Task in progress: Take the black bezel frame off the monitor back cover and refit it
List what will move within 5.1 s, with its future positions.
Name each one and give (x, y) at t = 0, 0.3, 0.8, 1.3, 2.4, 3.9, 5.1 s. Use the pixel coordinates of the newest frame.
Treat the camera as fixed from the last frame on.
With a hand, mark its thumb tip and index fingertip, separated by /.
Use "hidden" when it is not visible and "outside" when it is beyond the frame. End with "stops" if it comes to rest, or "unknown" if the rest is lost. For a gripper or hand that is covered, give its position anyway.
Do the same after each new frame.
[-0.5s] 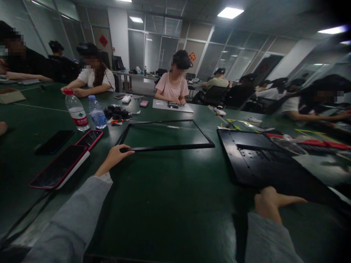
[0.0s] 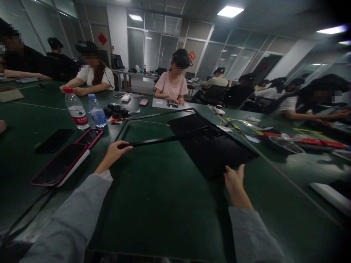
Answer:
black monitor bezel frame: (163, 127) (167, 123) (163, 133) (161, 136) (161, 140) stops
black monitor back cover: (211, 142) (169, 138) (161, 139) stops
left hand: (132, 147)/(129, 145) (131, 146)/(127, 143) (134, 150)/(130, 146) (131, 156)/(126, 153) (117, 143)/(115, 142) (119, 143)/(117, 144) (119, 143)/(117, 144)
right hand: (223, 165)/(244, 159) (201, 154)/(202, 144) (214, 144)/(209, 144) (202, 152)/(204, 144) (201, 156)/(202, 149) (203, 154)/(202, 148) (200, 152)/(202, 148)

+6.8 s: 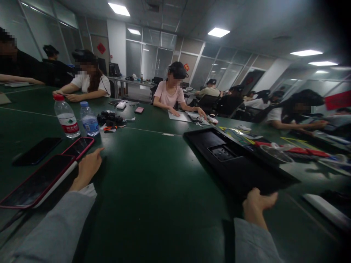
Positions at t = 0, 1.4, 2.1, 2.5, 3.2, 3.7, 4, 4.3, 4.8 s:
black monitor bezel frame: hidden hidden (156, 145) (153, 149) (154, 154) (154, 152) (156, 149) (160, 142) (159, 138)
black monitor back cover: hidden (252, 170) (252, 170) (252, 170) (252, 170) (244, 167) (240, 165) (237, 164) (169, 149)
left hand: (100, 156)/(102, 148) (104, 152)/(105, 146) (107, 151)/(109, 149) (108, 154)/(107, 153) (117, 157)/(114, 149) (125, 167)/(121, 164) (125, 165)/(121, 161) (125, 162)/(121, 158) (124, 160)/(119, 156)

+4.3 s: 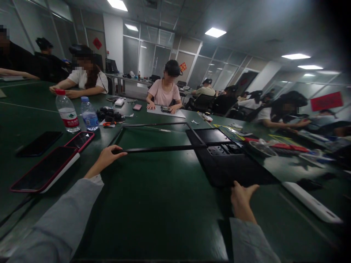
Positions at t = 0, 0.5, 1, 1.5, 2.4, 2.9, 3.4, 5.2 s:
black monitor bezel frame: (159, 137) (157, 132) (157, 139) (157, 143) (156, 144) (157, 145) (156, 145) hidden
black monitor back cover: (227, 155) (167, 142) (158, 141) (157, 143) (157, 143) (157, 143) (157, 143) hidden
left hand: (126, 154)/(122, 151) (125, 152)/(120, 149) (128, 155)/(124, 151) (128, 157)/(125, 153) (116, 145)/(113, 142) (118, 146)/(115, 145) (115, 146)/(114, 144) (110, 149)/(111, 144)
right hand: (231, 180)/(258, 186) (195, 160)/(200, 151) (199, 152)/(197, 149) (194, 159)/(196, 152) stops

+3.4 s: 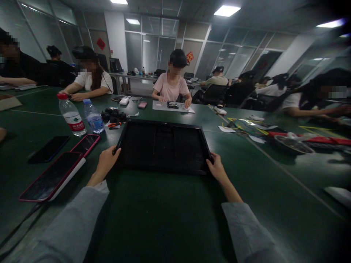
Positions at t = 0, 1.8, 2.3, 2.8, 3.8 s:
black monitor bezel frame: (163, 145) hidden hidden (211, 134) (159, 147)
black monitor back cover: (163, 146) hidden (266, 162) stops
left hand: (120, 149)/(119, 147) (115, 152)/(116, 147) (116, 152)/(117, 149) (118, 146)/(113, 139) (115, 150)/(114, 149)

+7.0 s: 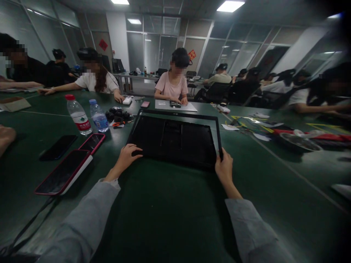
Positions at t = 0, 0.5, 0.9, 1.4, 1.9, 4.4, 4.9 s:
black monitor bezel frame: (175, 137) (172, 140) (166, 139) (165, 140) (164, 140) hidden hidden
black monitor back cover: (172, 141) (172, 141) (172, 141) (172, 141) (172, 141) hidden (267, 156)
left hand: (141, 155)/(141, 150) (142, 157)/(142, 152) (132, 147)/(130, 145) (124, 146)/(121, 142) (124, 146)/(121, 140) (119, 146)/(117, 146) (119, 146)/(117, 146)
right hand: (218, 156)/(219, 148) (214, 157)/(215, 149) (205, 151)/(206, 145) stops

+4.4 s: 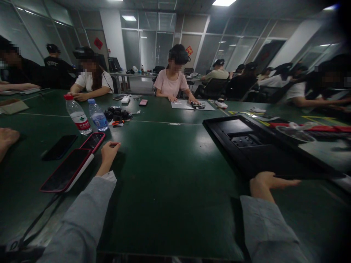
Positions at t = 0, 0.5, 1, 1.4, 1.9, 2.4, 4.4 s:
black monitor bezel frame: hidden hidden (240, 127) (183, 131) (163, 140) (162, 141) (166, 124)
black monitor back cover: hidden (261, 148) (261, 148) (261, 148) (261, 148) (261, 148) (245, 141)
left hand: (119, 144)/(118, 145) (119, 144)/(117, 145) (120, 143)/(118, 145) (126, 141)/(120, 137) (125, 143)/(124, 146) (123, 147)/(122, 145) (135, 148)/(130, 146)

